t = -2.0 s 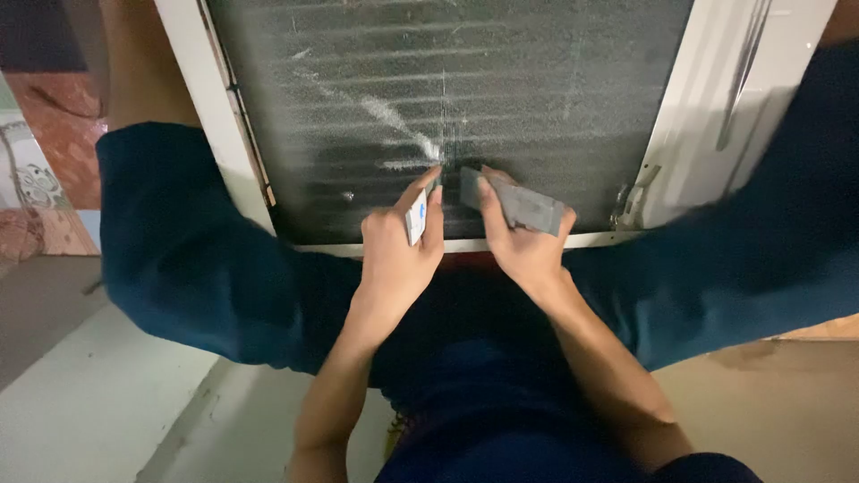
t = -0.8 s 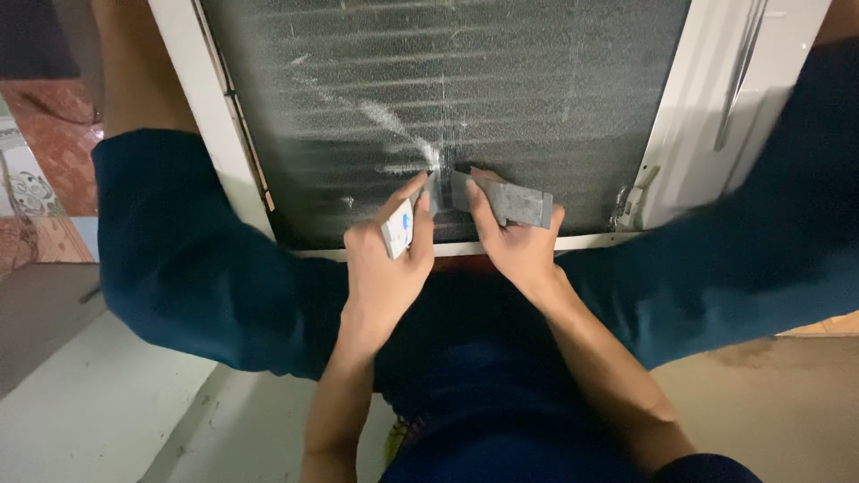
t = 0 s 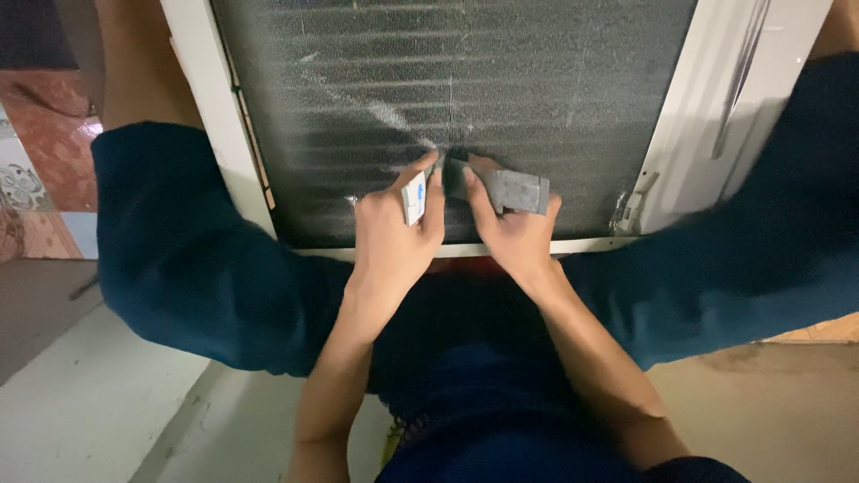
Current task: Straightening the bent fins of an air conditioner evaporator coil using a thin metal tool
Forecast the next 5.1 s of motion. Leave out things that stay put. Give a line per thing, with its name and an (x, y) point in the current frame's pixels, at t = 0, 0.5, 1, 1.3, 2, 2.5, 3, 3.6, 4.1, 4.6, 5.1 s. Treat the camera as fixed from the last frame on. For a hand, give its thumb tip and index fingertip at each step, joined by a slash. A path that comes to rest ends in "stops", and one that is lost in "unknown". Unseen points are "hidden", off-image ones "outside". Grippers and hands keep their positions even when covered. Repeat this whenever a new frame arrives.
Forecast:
flat metal blade with white label: (421, 190) (421, 189) (423, 193) (430, 196) (439, 198) (443, 196) (435, 198) (354, 194) (284, 213) (299, 269) (299, 269)
plain gray metal blade: (497, 186) (495, 186) (482, 188) (480, 186) (512, 182) (508, 182) (489, 186) (592, 177) (555, 110) (583, 122) (583, 122)
left hand: (431, 178)/(441, 158) (431, 178)/(440, 158) (434, 179)/(443, 159) (438, 183)/(446, 164) (433, 187)/(450, 162) (436, 185)/(447, 158) (437, 183)/(448, 161) (383, 182)/(387, 144) (398, 152)/(399, 119) (463, 192)/(394, 92) (454, 169)/(388, 88)
right hand: (469, 168)/(467, 175) (462, 168)/(464, 169) (458, 170)/(461, 163) (453, 166)/(455, 164) (483, 172)/(470, 178) (475, 170)/(472, 176) (463, 165)/(463, 165) (557, 157)/(562, 145) (560, 110)/(590, 61) (476, 147)/(587, 66) (463, 213)/(553, 85)

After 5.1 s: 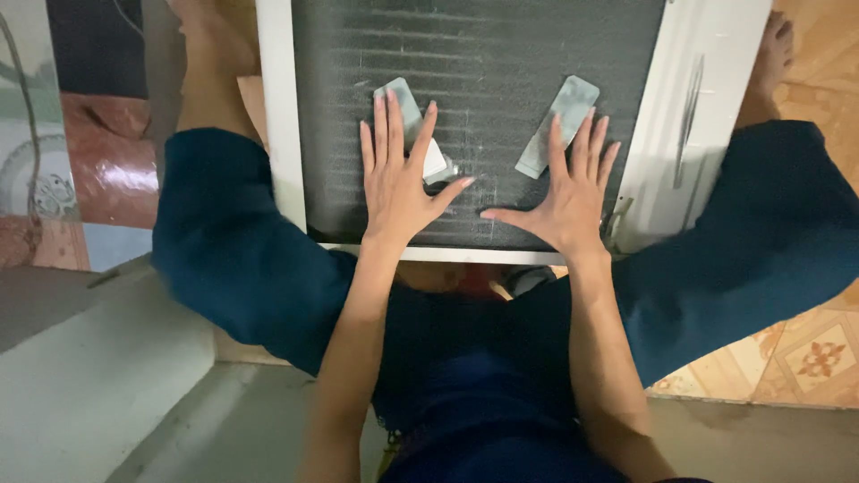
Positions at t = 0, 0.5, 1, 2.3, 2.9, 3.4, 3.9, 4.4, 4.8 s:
left hand: (475, 178)/(433, 107) (512, 242)/(492, 166) (522, 258)/(497, 186) (540, 228)/(509, 163) (143, 65)/(74, 30) (226, 5)/(191, 0) outside outside outside
right hand: (479, 216)/(558, 117) (529, 174)/(579, 121) (684, 200)/(731, 160) (771, 204)/(826, 189) outside outside outside outside outside

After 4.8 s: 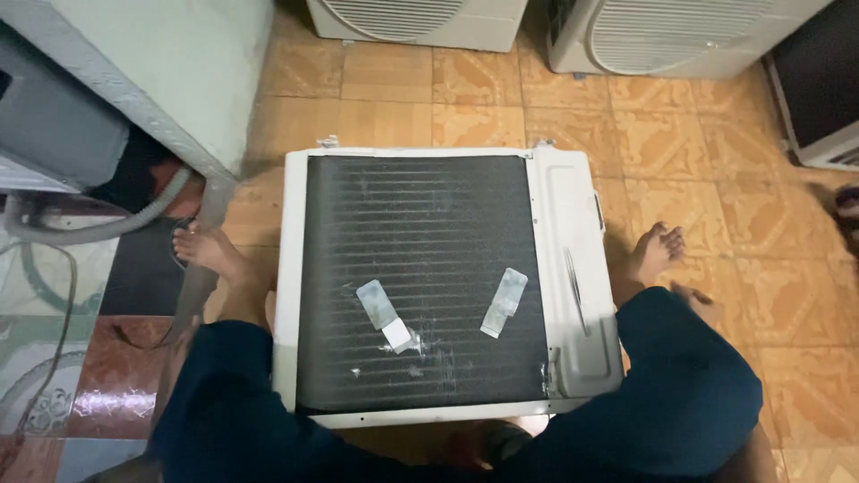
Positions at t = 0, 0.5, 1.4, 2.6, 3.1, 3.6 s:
left hand: (192, 215)/(176, 216) (187, 202)/(174, 206) (188, 315)/(167, 326) (249, 266)/(237, 270) (256, 278)/(250, 280) (263, 268)/(258, 268)
right hand: (686, 222)/(697, 217) (672, 260)/(691, 261) (678, 287)/(695, 293) (617, 223)/(608, 210) (609, 210)/(599, 196) (620, 196)/(620, 197)

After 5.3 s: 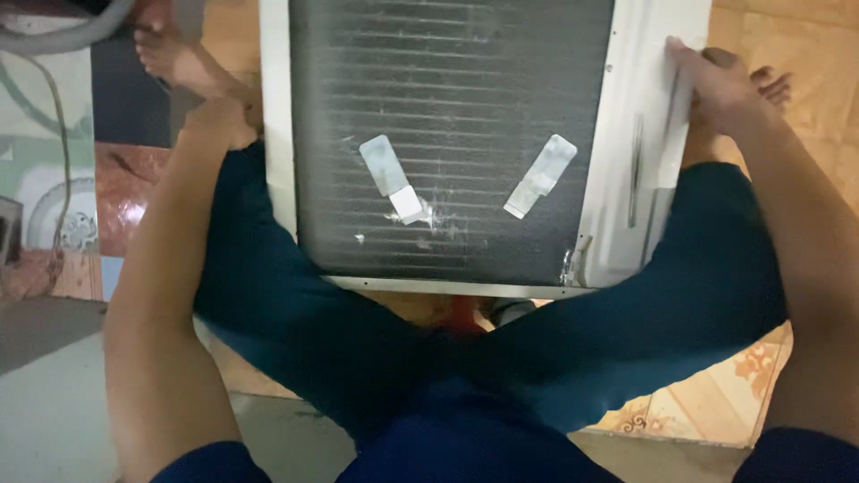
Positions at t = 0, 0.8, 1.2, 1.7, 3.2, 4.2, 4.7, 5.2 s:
flat metal blade with white label: (392, 178) (392, 178) (392, 178) (381, 160) hidden (382, 169) stops
thin metal tweezers: (635, 172) (635, 172) (635, 172) (635, 172) (535, 293) (463, 300) stops
left hand: (244, 137)/(242, 115) (274, 117)/(257, 96) (421, 234)/(452, 156) (425, 206)/(443, 139) (446, 199)/(458, 152) stops
right hand: (671, 51)/(685, 60) (663, 76)/(692, 86) (665, 75)/(695, 82) (657, 185)/(666, 193) (498, 285)/(501, 281) (453, 281)/(456, 268) (449, 271)/(452, 271) (447, 271)/(451, 273)

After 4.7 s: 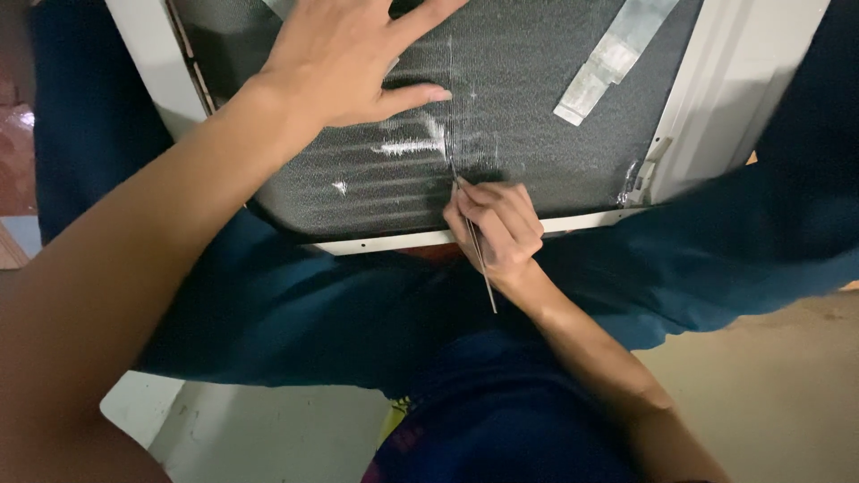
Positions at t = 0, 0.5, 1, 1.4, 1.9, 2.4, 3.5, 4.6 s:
thin metal tweezers: (474, 241) (473, 243) (475, 242) (477, 242) (469, 243) (469, 243) (467, 246) (539, 68)
right hand: (454, 193)/(460, 199) (452, 195)/(459, 203) (455, 196)/(460, 197) (454, 196)/(461, 196) (451, 195)/(456, 196) (451, 187)/(458, 201) (448, 191)/(455, 200) (481, 136)/(474, 126)

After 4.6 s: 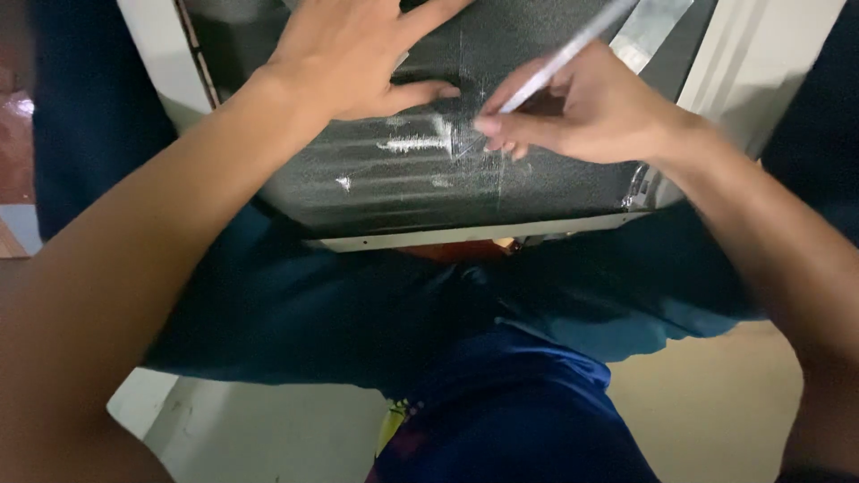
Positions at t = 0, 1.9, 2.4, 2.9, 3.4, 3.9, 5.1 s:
thin metal tweezers: (553, 66) (472, 60) (475, 62) (484, 68) (523, 237) (503, 246) (492, 242)
right hand: (492, 135)/(484, 125) (455, 120)/(464, 128) (461, 135)/(470, 138) (460, 128)/(477, 127) (475, 212)/(490, 201) (481, 220)/(488, 207) (471, 210)/(476, 198)

